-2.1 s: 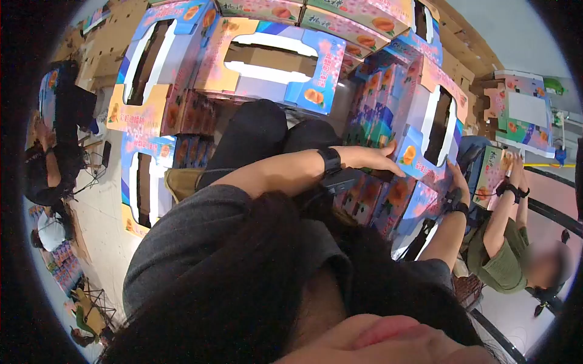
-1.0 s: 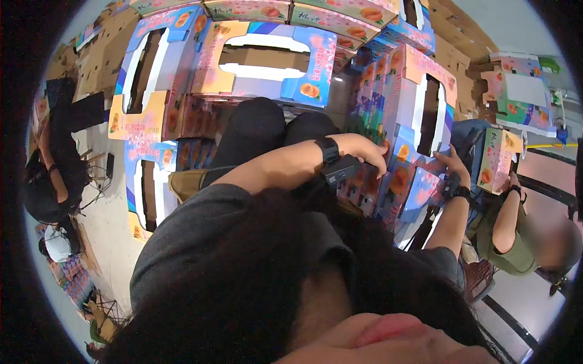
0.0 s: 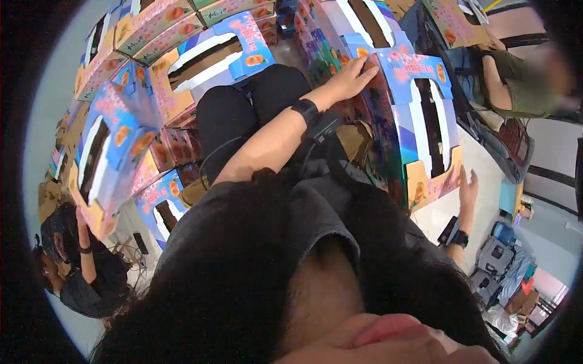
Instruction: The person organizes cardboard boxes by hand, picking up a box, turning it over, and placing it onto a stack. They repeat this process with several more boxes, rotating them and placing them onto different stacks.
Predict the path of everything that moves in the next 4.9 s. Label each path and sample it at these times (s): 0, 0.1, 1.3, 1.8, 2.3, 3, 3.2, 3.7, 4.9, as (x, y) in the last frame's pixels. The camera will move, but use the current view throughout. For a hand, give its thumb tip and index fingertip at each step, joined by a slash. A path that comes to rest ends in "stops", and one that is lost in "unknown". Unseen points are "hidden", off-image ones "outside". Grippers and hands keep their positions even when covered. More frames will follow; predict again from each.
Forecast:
colorful peach-print cardboard box: (419, 127) (420, 129) (425, 107) (381, 12) (371, 11) (371, 10) (368, 9) (368, 8) (372, 7)
left hand: (374, 68)/(368, 57) (374, 70)/(368, 60) (361, 66)/(349, 40) (373, 58)/(337, 23) (372, 84)/(344, 44) (369, 89)/(346, 43) (371, 86)/(341, 41) (367, 104)/(351, 84) (125, 199)/(124, 203)
right hand: (462, 170)/(471, 169) (460, 179)/(456, 180) (479, 160)/(469, 146) (443, 59)/(428, 49) (426, 47)/(416, 41) (415, 46)/(423, 50) (408, 45)/(420, 55) (407, 45)/(417, 52) (124, 131)/(136, 121)

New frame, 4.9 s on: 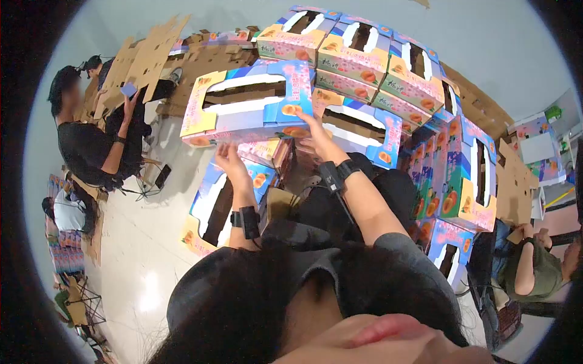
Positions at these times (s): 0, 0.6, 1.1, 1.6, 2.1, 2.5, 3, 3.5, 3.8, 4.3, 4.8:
colorful peach-print cardboard box: (248, 102) (270, 104) (367, 126) (375, 144) (375, 123) (365, 120) (360, 121) stops
left hand: (231, 143)/(221, 144) (223, 156)/(223, 149) (248, 149)/(268, 135) (303, 147)/(313, 139) (322, 110)/(318, 110) (315, 123)/(307, 118) (317, 126)/(305, 124) (308, 127)/(292, 132) (308, 127)/(297, 134) (309, 125)/(300, 130) (315, 133)/(302, 125)
right hand: (299, 112)/(301, 114) (348, 125)/(339, 121) (455, 181)/(444, 167) (445, 181)/(432, 174) (434, 155)/(423, 151) (417, 158)/(408, 155) (411, 156)/(404, 153) (403, 152)/(400, 152) (404, 153)/(401, 153) (400, 153)/(402, 154) (393, 166)/(403, 152)

